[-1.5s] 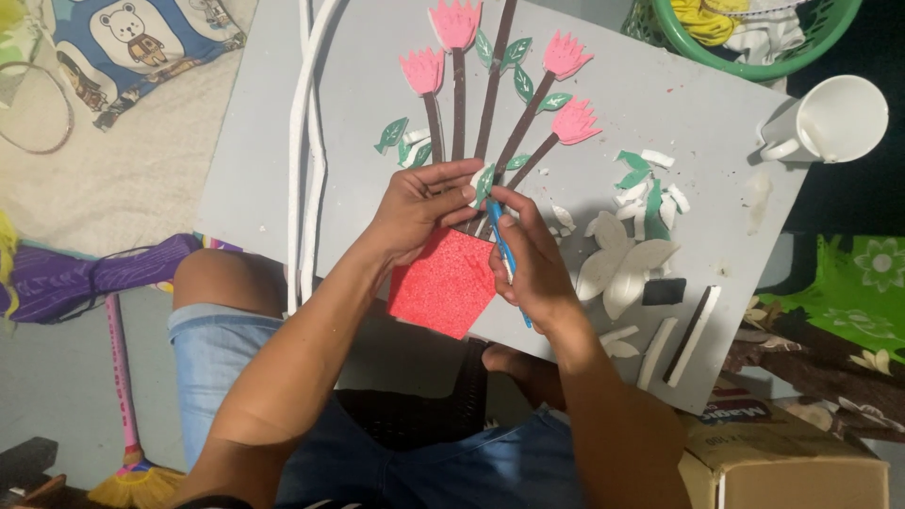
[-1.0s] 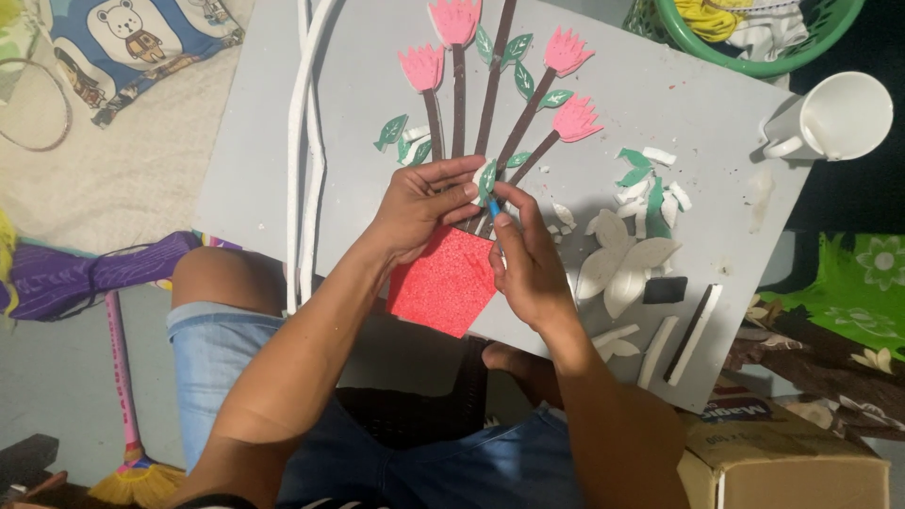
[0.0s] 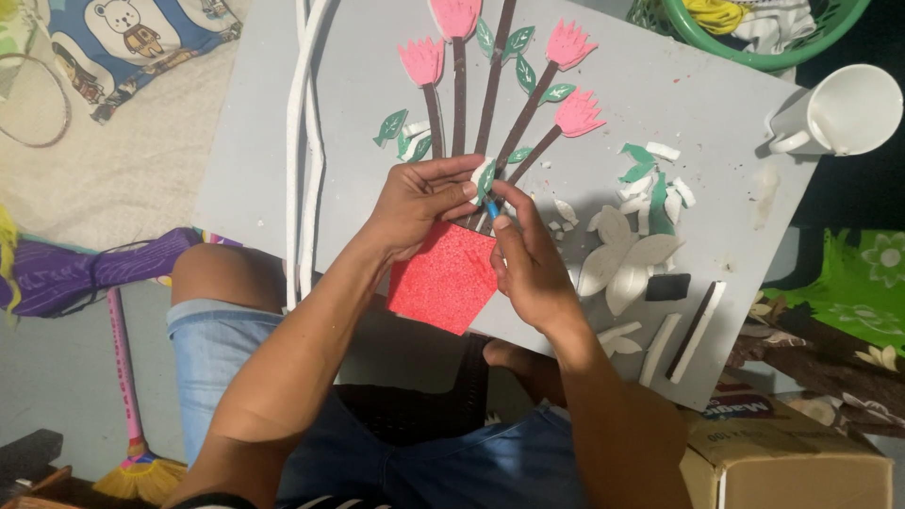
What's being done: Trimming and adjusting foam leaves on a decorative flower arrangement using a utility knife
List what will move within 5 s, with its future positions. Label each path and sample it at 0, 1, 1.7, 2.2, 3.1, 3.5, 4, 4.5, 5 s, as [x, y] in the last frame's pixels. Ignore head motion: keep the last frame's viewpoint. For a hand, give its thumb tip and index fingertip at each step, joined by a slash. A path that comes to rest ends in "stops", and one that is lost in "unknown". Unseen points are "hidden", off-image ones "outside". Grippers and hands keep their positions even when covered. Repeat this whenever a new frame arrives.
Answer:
blue utility knife: [501, 238] [518, 266] [514, 268] [512, 270] [509, 269] [514, 260] [510, 260] stops
left hand: [477, 190]/[477, 160] [464, 195]/[475, 167] [465, 199]/[476, 170] [467, 200]/[477, 171] [460, 191]/[473, 153] [457, 189]/[470, 149] [468, 177]/[469, 142] [468, 177]/[472, 150] [468, 180]/[468, 152]

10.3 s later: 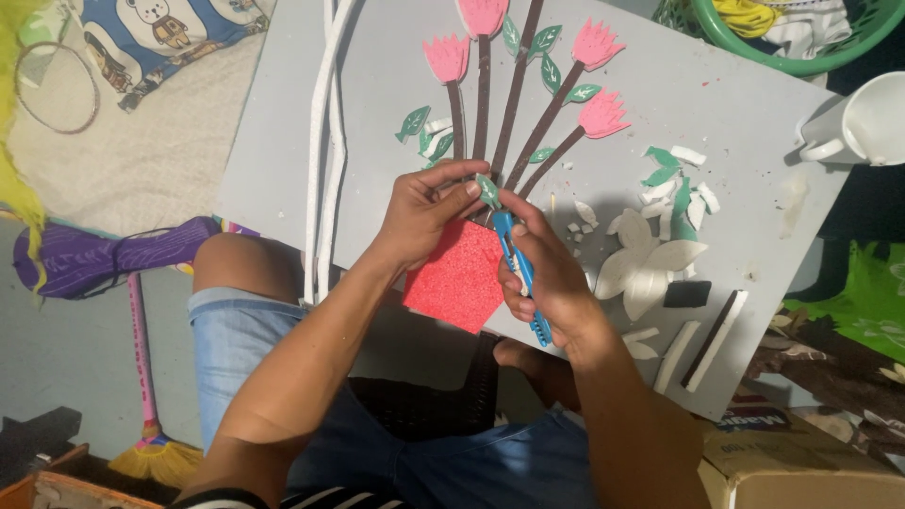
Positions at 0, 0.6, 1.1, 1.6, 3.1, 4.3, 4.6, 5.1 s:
blue utility knife: [520, 274] [541, 264] [550, 261] [652, 234] [778, 228] [750, 219] [744, 218] [712, 213]
green foam leaf: [486, 189] [463, 172] [430, 161] [420, 154] [428, 139] stops
left hand: [478, 186]/[484, 161] [452, 162]/[462, 138] [420, 154]/[419, 131] [418, 169]/[418, 137] [697, 236]/[736, 198] [580, 187]/[602, 179] [596, 188]/[606, 181] [611, 193]/[619, 171]
right hand: [520, 227]/[499, 196] [549, 215]/[519, 187] [559, 209]/[528, 186] [681, 189]/[663, 157] [838, 192]/[830, 153] [797, 183]/[787, 140] [787, 180]/[774, 139] [751, 168]/[742, 139]

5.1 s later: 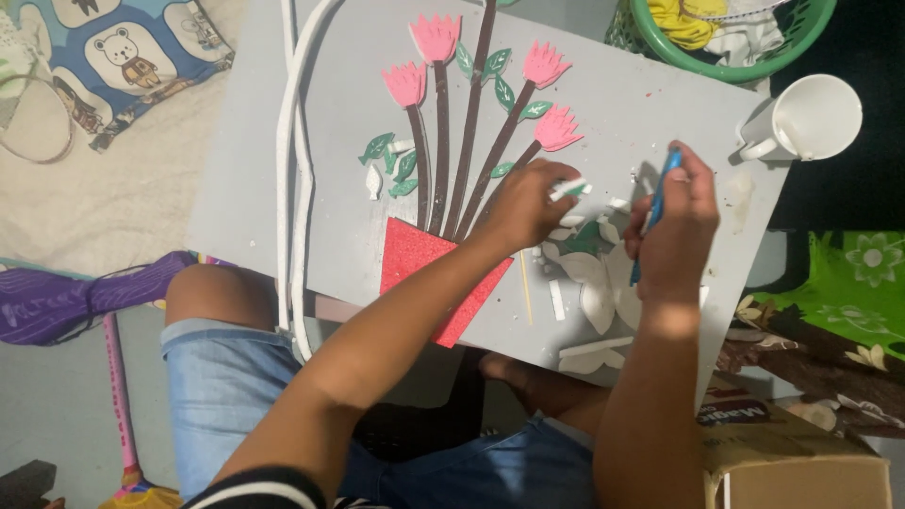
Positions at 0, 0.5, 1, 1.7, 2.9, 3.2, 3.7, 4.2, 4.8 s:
blue utility knife: [655, 212] [483, 251] [452, 227] stops
green foam leaf: [568, 188] [446, 187] [433, 196] [440, 199] [433, 202] [434, 201] [432, 203] [434, 204] [440, 209]
left hand: [569, 200]/[575, 178] [435, 187]/[439, 158] [423, 201]/[427, 174] [430, 204]/[433, 175] [425, 205]/[428, 176] [425, 206]/[427, 176] [423, 207]/[427, 177] [425, 206]/[431, 178] [429, 213]/[435, 184]
right hand: [682, 168]/[675, 143] [479, 204]/[470, 182] [455, 226]/[442, 193] [446, 232]/[450, 190] [448, 232]/[442, 190] [454, 235]/[443, 193] [458, 240]/[440, 197] [462, 246]/[447, 203] [457, 243]/[450, 205]

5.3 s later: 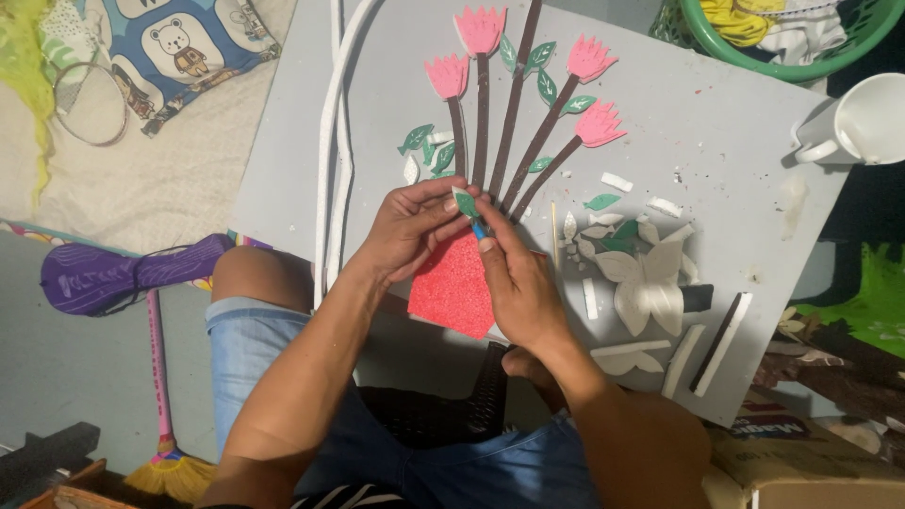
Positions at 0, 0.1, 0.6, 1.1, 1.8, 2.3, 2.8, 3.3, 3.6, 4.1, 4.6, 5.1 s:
blue utility knife: [481, 233] [480, 233] [505, 276] [509, 278] [508, 277] [507, 279] [505, 279] [503, 283] stops
right hand: [488, 242]/[473, 200] [488, 242]/[471, 203] [504, 241]/[477, 208] [512, 228]/[480, 207] [514, 228]/[481, 212] [509, 230]/[479, 210] [508, 232]/[479, 209] [504, 236]/[476, 207] [500, 238]/[473, 208] [510, 234]/[479, 208] [507, 236]/[479, 210] [502, 241]/[476, 212]

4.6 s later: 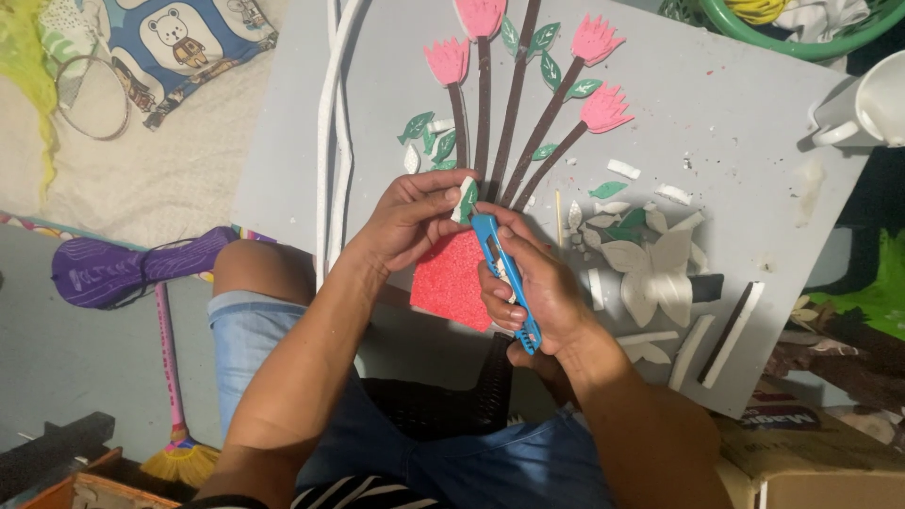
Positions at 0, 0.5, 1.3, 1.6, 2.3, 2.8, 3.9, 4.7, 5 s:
blue utility knife: [506, 280] [504, 284] [492, 252] [491, 252] [490, 261] [511, 277] [508, 285] [526, 229] [549, 237]
green foam leaf: [465, 199] [464, 199] [472, 201] [473, 203] [467, 199] [464, 192] [466, 201] [492, 214] [492, 221]
left hand: [453, 195]/[470, 173] [453, 195]/[468, 172] [459, 200]/[470, 174] [461, 202]/[470, 175] [456, 198]/[465, 174] [451, 189]/[463, 163] [454, 198]/[469, 173] [479, 213]/[496, 180] [480, 217]/[497, 185]
right hand: [505, 230]/[476, 203] [499, 236]/[473, 205] [500, 233]/[481, 198] [498, 232]/[481, 199] [497, 242]/[475, 206] [514, 231]/[489, 195] [506, 234]/[478, 199] [481, 240]/[505, 200] [532, 206]/[522, 206]

